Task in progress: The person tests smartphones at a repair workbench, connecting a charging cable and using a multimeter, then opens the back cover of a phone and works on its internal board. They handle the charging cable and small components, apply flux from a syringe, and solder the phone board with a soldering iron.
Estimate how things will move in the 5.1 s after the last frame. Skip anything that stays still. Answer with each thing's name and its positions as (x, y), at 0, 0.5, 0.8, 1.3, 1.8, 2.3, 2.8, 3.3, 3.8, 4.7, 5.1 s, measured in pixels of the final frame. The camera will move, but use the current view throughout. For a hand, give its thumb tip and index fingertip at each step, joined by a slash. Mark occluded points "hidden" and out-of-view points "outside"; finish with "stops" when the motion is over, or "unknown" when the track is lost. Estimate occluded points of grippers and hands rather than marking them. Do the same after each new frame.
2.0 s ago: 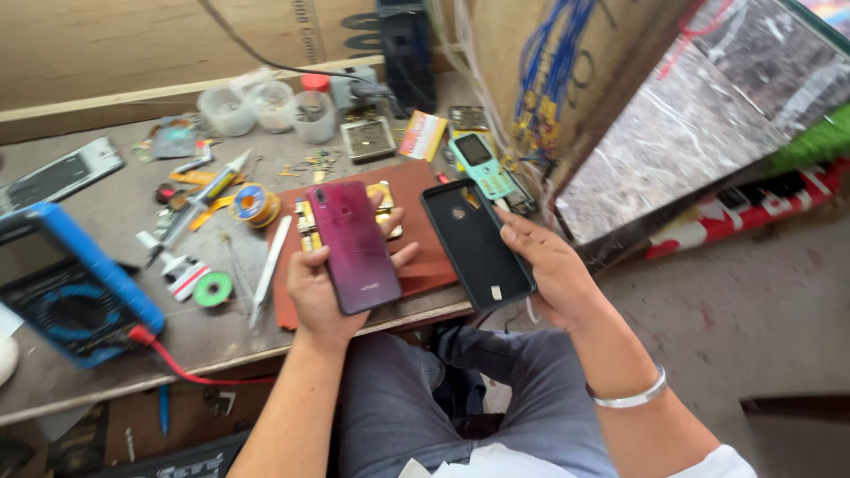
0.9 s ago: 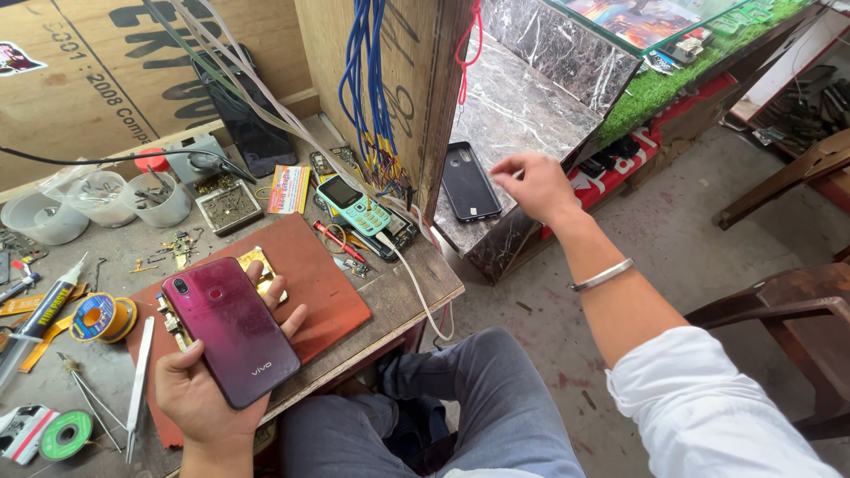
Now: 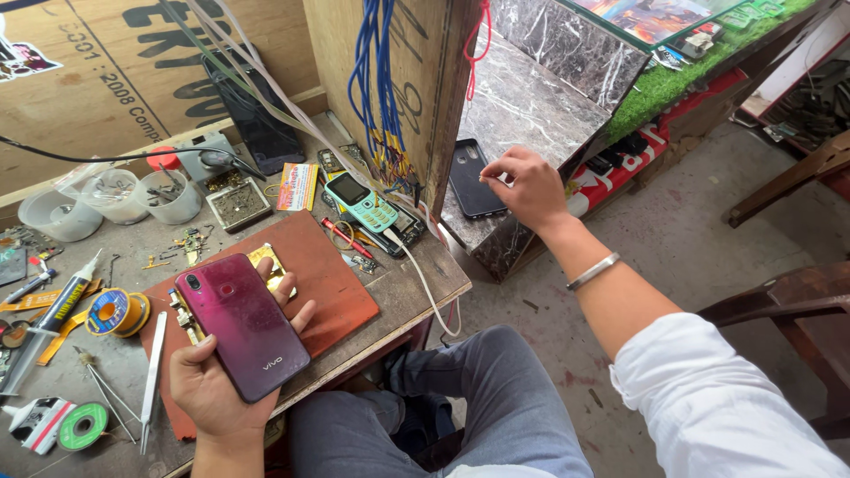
maroon Vivo smartphone: (243, 327) (239, 326) (236, 325) (232, 328) (237, 322) (236, 321) (234, 321) (228, 320) (227, 311) (219, 303) (221, 296)
small white SIM card: (482, 178) (482, 182) (472, 180) (469, 180) (498, 85) hidden hidden hidden hidden hidden hidden
left hand: (217, 336)/(240, 263) (214, 334)/(237, 265) (210, 332)/(233, 263) (204, 336)/(229, 266) (202, 335)/(235, 263) (201, 334)/(234, 262) (199, 333)/(233, 262) (194, 333)/(227, 262) (190, 325)/(226, 257) (158, 305)/(228, 254) (167, 300)/(238, 253)
right hand: (483, 181)/(486, 179) (487, 185)/(487, 179) (479, 183)/(475, 178) (472, 182)/(473, 178) (488, 81)/(490, 82) (473, 69)/(473, 73) (476, 122)/(475, 116) (462, 207)/(464, 177) (384, 260)/(372, 250) (259, 386)/(229, 308) (252, 394)/(214, 321)

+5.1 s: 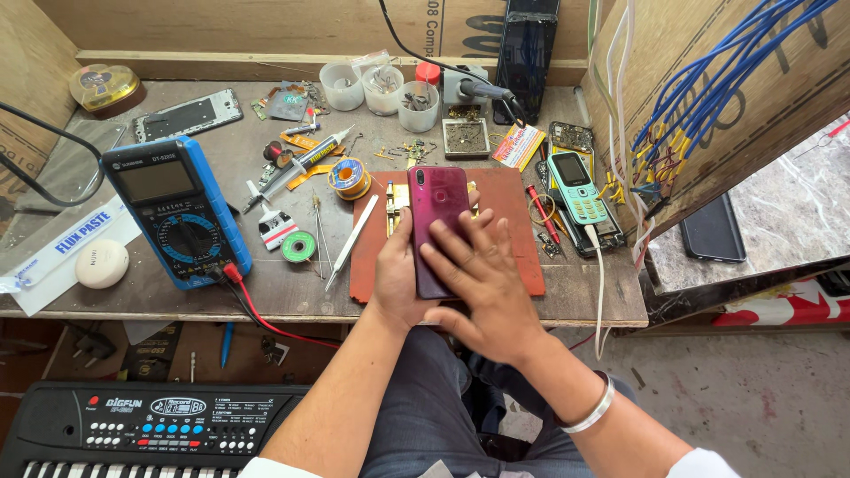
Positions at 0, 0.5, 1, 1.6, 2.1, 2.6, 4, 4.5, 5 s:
maroon Vivo smartphone: (440, 226) (457, 179) (445, 207) (456, 235) (447, 230) (443, 229) (460, 224) (458, 222) (452, 211)
left hand: (403, 206)/(470, 197) (413, 210)/(458, 197) (409, 204)/(467, 195) (424, 209)/(475, 204) (411, 202)/(469, 192) (409, 204)/(464, 200) (400, 202)/(453, 188) (398, 209)/(443, 190) (445, 227)/(436, 195)
right hand: (424, 319)/(429, 243) (394, 258)/(420, 168) (404, 317)/(423, 223) (476, 157)/(472, 146) (507, 215)/(506, 205) (439, 246)/(460, 188) (471, 236)/(473, 209) (476, 244)/(482, 220) (480, 253)/(495, 250)

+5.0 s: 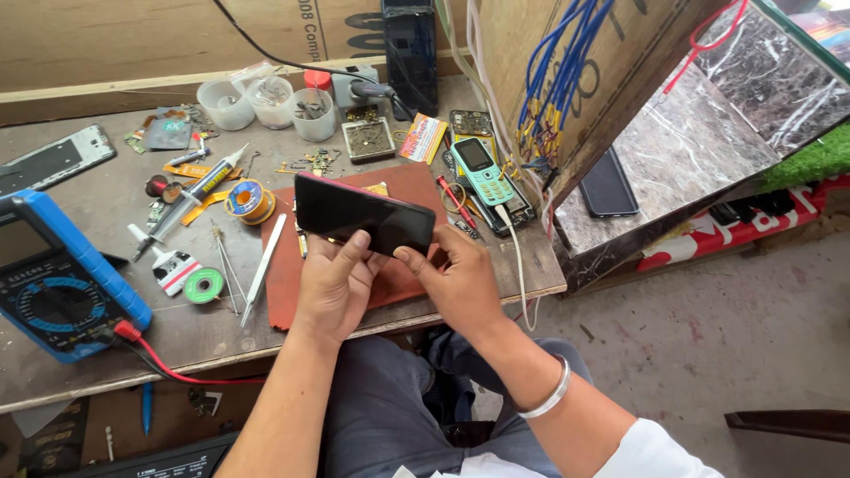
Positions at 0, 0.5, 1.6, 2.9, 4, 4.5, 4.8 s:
maroon Vivo smartphone: (364, 216) (346, 224) (350, 222) (368, 223) (362, 223) (360, 224) (355, 218)
white charging cable: hidden hidden hidden (561, 301) (535, 317) stops
left hand: (359, 235)/(345, 203) (336, 226)/(335, 199) (355, 240)/(341, 202) (362, 236)/(356, 201) stops
right hand: (401, 254)/(416, 247) (549, 254)/(547, 247) (503, 285)/(505, 260) (466, 282)/(445, 241) (415, 269)/(416, 262) stops

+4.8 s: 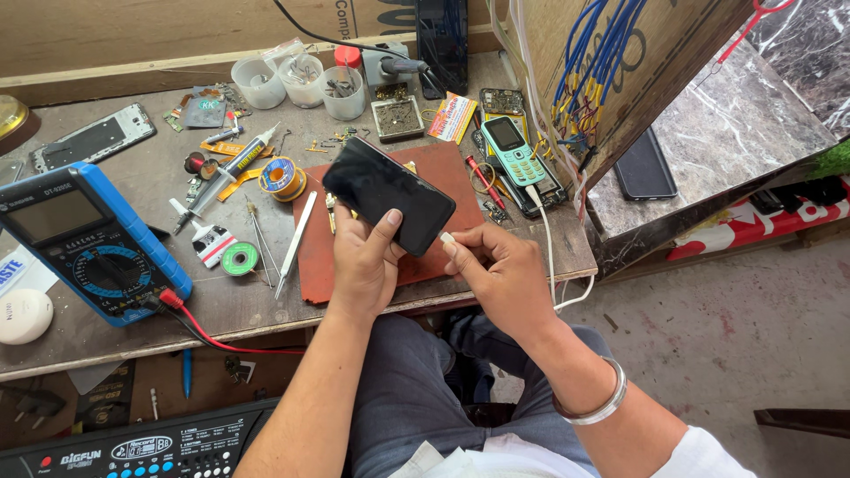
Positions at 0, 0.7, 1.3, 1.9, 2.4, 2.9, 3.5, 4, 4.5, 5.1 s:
maroon Vivo smartphone: (389, 195) (404, 197) (415, 203) (409, 211) (409, 209) (435, 207) (457, 171) (448, 160) stops
black phone case: (643, 166) (643, 166) (650, 167) (590, 269) (463, 176) (423, 163) stops
white charging cable: (576, 299) (592, 296) (535, 321) (516, 328) (506, 327) (516, 334) (527, 310) (533, 316) stops
left hand: (395, 214)/(368, 178) (419, 219)/(385, 180) (414, 216)/(392, 177) (404, 211)/(393, 180) (402, 211)/(390, 183) (422, 214)/(420, 178) (436, 222)/(425, 190) (435, 226)/(433, 203) (496, 183)/(490, 160) (545, 163)/(532, 124)
right hand: (451, 248)/(449, 245) (461, 251)/(459, 250) (674, 178)/(686, 169) (647, 297)/(671, 293) (488, 182)/(504, 178) (476, 230)/(460, 225) (477, 196)/(479, 183) (518, 188)/(528, 167) (566, 221)/(564, 198) (528, 238)/(533, 218)

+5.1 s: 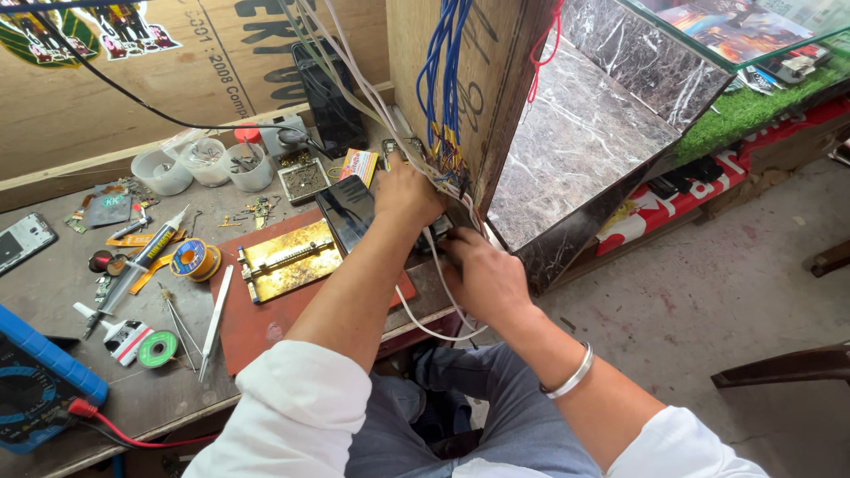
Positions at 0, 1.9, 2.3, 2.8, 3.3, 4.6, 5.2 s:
opened smartphone with exposed internals: (440, 235) (491, 232) (516, 253) (491, 271) (444, 266) (338, 261) (342, 264)
left hand: (448, 194)/(429, 162) (431, 162)/(403, 136) (430, 165)/(411, 141) (460, 196)/(412, 153) (358, 228)/(386, 230) (348, 277)/(329, 242) (349, 283)/(329, 250)
right hand: (444, 265)/(445, 245) (505, 231)/(520, 205) (567, 254)/(572, 234) (549, 271)/(540, 242) (507, 260)/(497, 235) (526, 263)/(524, 265) (493, 305)/(492, 284)

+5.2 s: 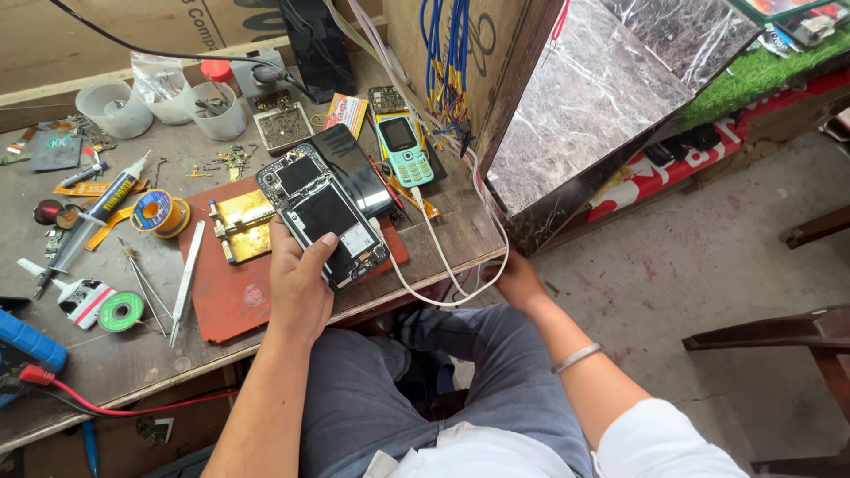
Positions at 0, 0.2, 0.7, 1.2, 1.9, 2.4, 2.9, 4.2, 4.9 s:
opened smartphone with exposed internals: (323, 215) (322, 217) (326, 216) (332, 211) (320, 203) (321, 205) (320, 206) (337, 210) (369, 183)
pink cable with blue connector: hidden hidden hidden (545, 277) (410, 249) (394, 256) (394, 258) (420, 308) (426, 287)
left hand: (331, 238)/(309, 201) (332, 239)/(307, 202) (336, 241)/(310, 201) (342, 236)/(318, 199) (365, 244)/(308, 191) (363, 244)/(309, 194) (361, 243)/(308, 197) (369, 246)/(331, 202) (353, 229)/(309, 180)
right hand: (480, 265)/(480, 244) (486, 268)/(489, 249) (450, 304)/(443, 282) (559, 291)/(563, 285) (429, 260)/(410, 233) (401, 270)/(398, 254) (399, 271)/(396, 255) (416, 239)/(410, 215) (430, 216)/(415, 207)

